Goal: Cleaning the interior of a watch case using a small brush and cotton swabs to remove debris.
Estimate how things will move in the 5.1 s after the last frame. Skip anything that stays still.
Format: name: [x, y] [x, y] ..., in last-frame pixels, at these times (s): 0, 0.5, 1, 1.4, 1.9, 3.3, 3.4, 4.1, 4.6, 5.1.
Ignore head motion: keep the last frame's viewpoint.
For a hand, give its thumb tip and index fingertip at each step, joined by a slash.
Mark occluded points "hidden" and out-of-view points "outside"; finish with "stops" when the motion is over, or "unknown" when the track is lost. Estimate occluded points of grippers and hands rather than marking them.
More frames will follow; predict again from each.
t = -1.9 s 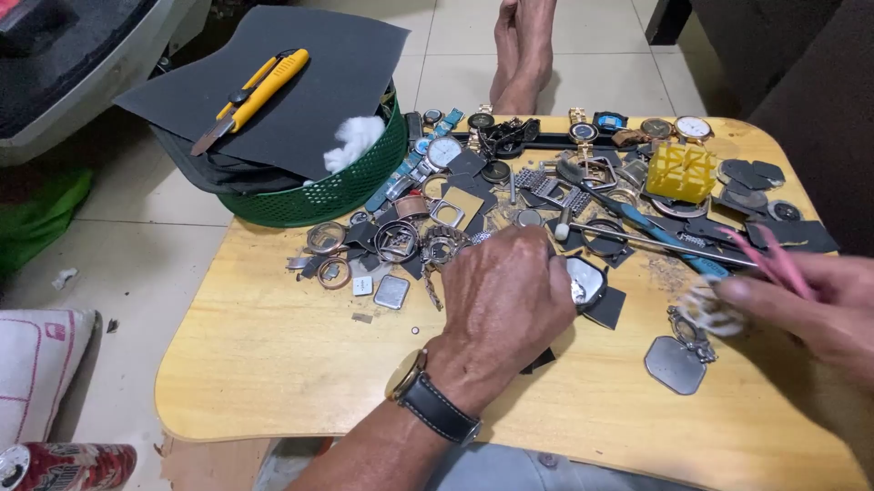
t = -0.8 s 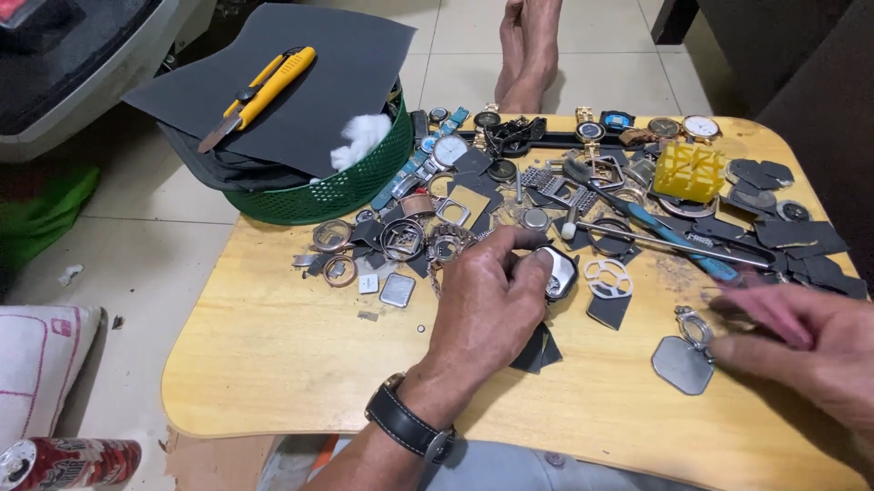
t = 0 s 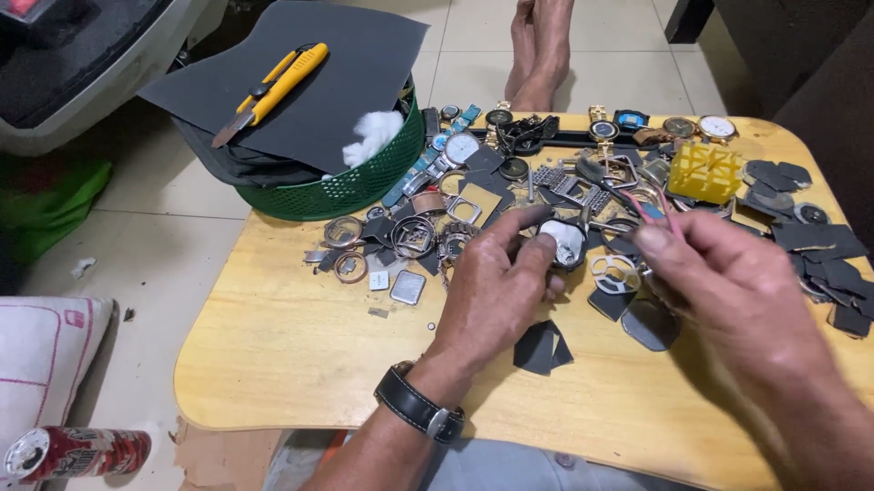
black watch case: [561, 244] [555, 244] [553, 242] [542, 234] [549, 242] [420, 205] [408, 201] [414, 201] [519, 226] [509, 224]
pink tweezers: [658, 218] [621, 255] [607, 261] [628, 245] [606, 258] [462, 132] [433, 129] [426, 116] [548, 244] [559, 249]
small watch movement: [564, 254] [559, 253] [557, 246] [547, 237] [556, 244] hidden hidden hidden hidden hidden
small cotton tuft: hidden hidden hidden hidden hidden hidden hidden [380, 102] [517, 227] [512, 225]
left hand: [546, 245]/[549, 210] [538, 242]/[546, 215] [537, 240]/[540, 214] [525, 234]/[524, 202] [534, 238]/[535, 211] [400, 216]/[394, 178] [393, 217]/[384, 184] [401, 213]/[389, 187] [502, 232]/[501, 197] [496, 234]/[485, 199]
right hand: [650, 234]/[637, 257] [621, 271]/[633, 247] [612, 275]/[624, 255] [645, 262]/[651, 238] [608, 276]/[625, 254] [470, 137]/[470, 131] [440, 144]/[435, 131] [437, 136]/[430, 125] [559, 264]/[548, 242] [577, 269]/[571, 255]

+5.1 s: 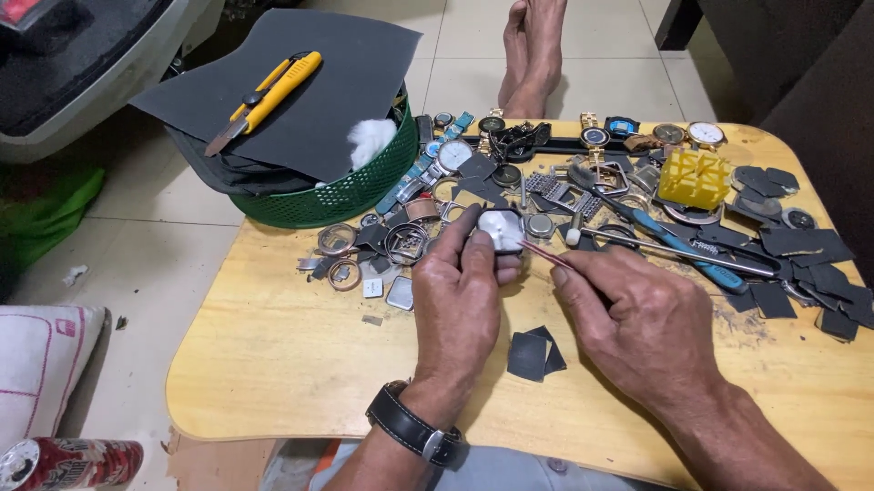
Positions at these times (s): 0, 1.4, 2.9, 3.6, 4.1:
black watch case: [500, 230] [512, 230] [496, 237] [527, 228] [512, 220]
pink tweezers: [549, 255] [553, 242] [565, 238] stops
small cotton tuft: [503, 232] [516, 224] [525, 213] [525, 217] [530, 220]
left hand: [486, 241]/[476, 206] [496, 241]/[490, 205] [485, 231]/[503, 202] [511, 240]/[512, 192] [504, 232]/[500, 192]
right hand: [566, 275]/[561, 261] [563, 263]/[566, 242] [567, 265]/[566, 245] [569, 262]/[567, 245] [570, 259]/[571, 256]

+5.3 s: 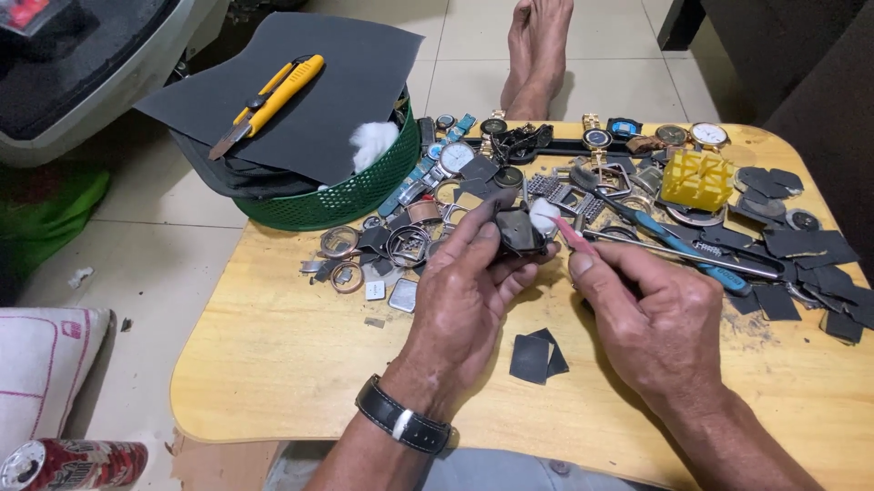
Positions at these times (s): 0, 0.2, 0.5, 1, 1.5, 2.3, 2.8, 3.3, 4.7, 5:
black watch case: [518, 230] [511, 230] [470, 239] [460, 244] [479, 227] [491, 231] [503, 237] [505, 238] [492, 258] [482, 263]
pink tweezers: [576, 239] [576, 223] [487, 140] [411, 150] [555, 184] [548, 257] [542, 243] [538, 252] [514, 272] [504, 280]
small cotton tuft: [544, 215] [543, 200] [450, 128] [374, 135] hidden hidden hidden hidden hidden hidden
left hand: [491, 231]/[507, 192] [478, 228]/[512, 199] [438, 220]/[490, 202] [429, 224]/[478, 221] [443, 215]/[483, 203] [462, 217]/[497, 204] [480, 218]/[512, 187] [482, 218]/[513, 206] [477, 228]/[507, 255] [459, 231]/[499, 252]
right hand: [580, 264]/[576, 248] [584, 250]/[578, 234] [495, 156]/[495, 146] [426, 158]/[424, 161] [548, 191]/[542, 186] [545, 272]/[539, 245] [559, 258]/[545, 274] [545, 267]/[553, 266] [527, 295]/[514, 294] [518, 299]/[511, 291]

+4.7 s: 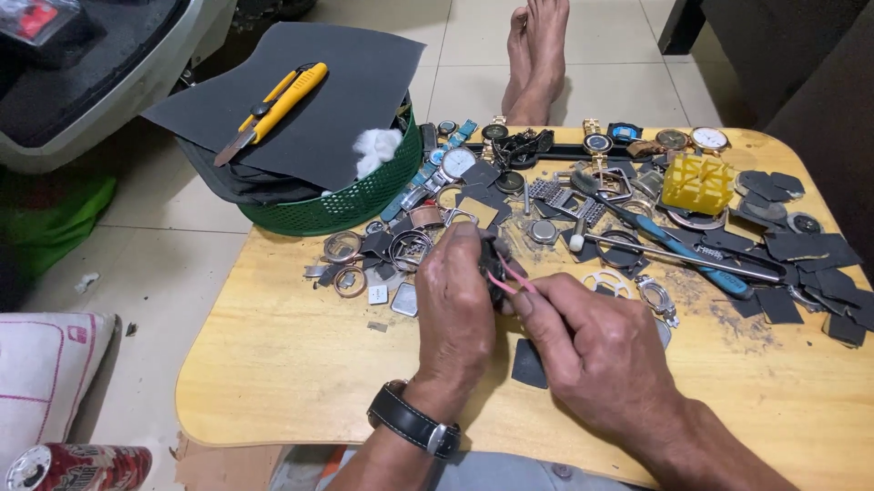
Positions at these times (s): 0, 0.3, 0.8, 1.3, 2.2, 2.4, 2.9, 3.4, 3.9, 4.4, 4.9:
black watch case: [492, 266] [481, 270] [476, 268] [472, 256] [487, 249] [503, 255] [523, 269] [509, 245] [502, 238] [485, 224] [481, 229]
pink tweezers: [513, 280] [503, 288] [498, 279] [551, 289] [570, 268] [570, 267] [571, 262] [576, 257] [604, 266] [442, 140] [435, 126]
left hand: [476, 236]/[506, 263] [458, 239]/[498, 259] [449, 235]/[490, 252] [437, 214]/[491, 235] [509, 252]/[496, 210] [509, 255]/[520, 224] [522, 263]/[522, 289] [505, 251]/[509, 219] [470, 230]/[501, 229] [452, 227]/[478, 207] [447, 218]/[476, 211]
right hand: [527, 302]/[514, 301] [517, 306]/[510, 298] [511, 299]/[497, 314] [522, 303]/[529, 277] [546, 276]/[547, 274] [538, 277]/[539, 268] [550, 271]/[549, 296] [550, 269]/[572, 233] [587, 283]/[584, 248] [442, 153]/[441, 135] [445, 130]/[439, 131]

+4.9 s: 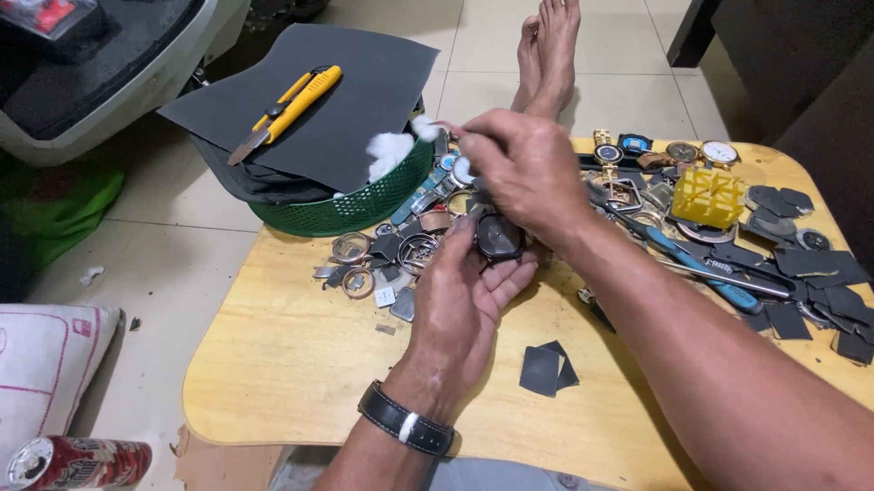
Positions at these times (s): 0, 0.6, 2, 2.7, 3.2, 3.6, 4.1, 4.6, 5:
black watch case: [498, 236] [501, 230] [503, 233] [455, 244] [474, 242] [472, 244] [474, 249] stops
pink tweezers: [455, 131] [525, 241] [512, 198] [409, 137] [480, 152] [471, 168] [305, 226] [280, 253] [390, 142]
small cotton tuft: [425, 128] [501, 229] [491, 196] [383, 135] [359, 188] [342, 227] [342, 227] [264, 257] [362, 133]
left hand: [465, 224]/[494, 218] [476, 234]/[483, 205] [477, 232]/[494, 206] [416, 231]/[448, 219] [437, 231]/[460, 229] [434, 230]/[459, 226] [446, 230]/[477, 227] [449, 226]/[479, 228] [452, 218]/[478, 230]
right hand: [465, 136]/[458, 137] [538, 257]/[537, 249] [531, 208]/[526, 208] [419, 151]/[413, 145] [491, 162]/[480, 158] [484, 180]/[478, 175] [326, 232]/[312, 230] [310, 256]/[302, 252] [412, 155]/[401, 152]

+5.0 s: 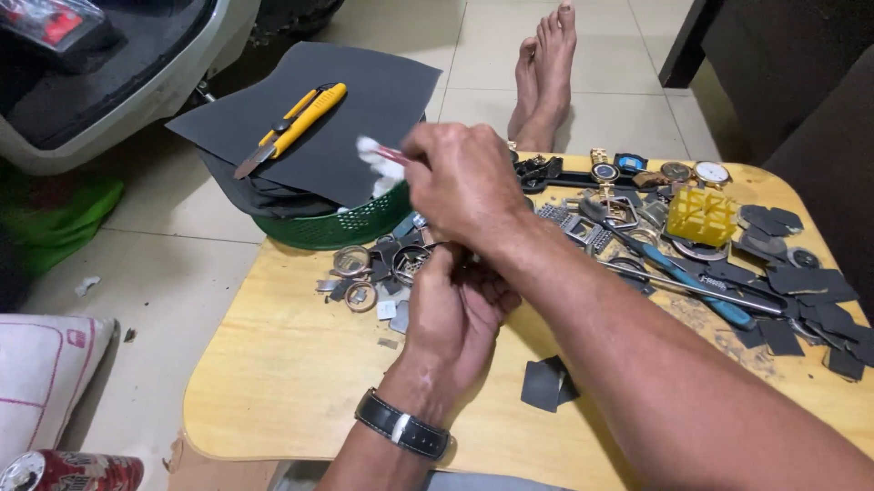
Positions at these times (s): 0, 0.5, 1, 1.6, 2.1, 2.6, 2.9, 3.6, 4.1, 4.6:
black watch case: [484, 260] [489, 255] [484, 254] [489, 250] [473, 246] [410, 158] [406, 158] [547, 260] stops
pink tweezers: [395, 155] [428, 174] [423, 156] [437, 143] [426, 146] [445, 155] [510, 157] [699, 316] [628, 321] [627, 323]
small cotton tuft: [369, 147] [387, 159] [389, 150] [411, 138] [408, 142] hidden hidden hidden hidden hidden
left hand: [455, 229]/[481, 241] [459, 233]/[482, 242] [456, 233]/[479, 243] [458, 240]/[487, 238] [440, 224]/[476, 228] [384, 148]/[416, 145] [380, 153]/[407, 144] [517, 248]/[548, 221] [519, 249]/[556, 239] [521, 252]/[559, 246]
right hand: [417, 168]/[406, 165] [448, 184]/[437, 177] [436, 165]/[424, 160] [468, 130]/[444, 141] [439, 156]/[427, 150] [432, 148]/[435, 137] [505, 169]/[502, 152] [695, 334]/[700, 318] [633, 345]/[640, 322] [634, 344]/[640, 328]

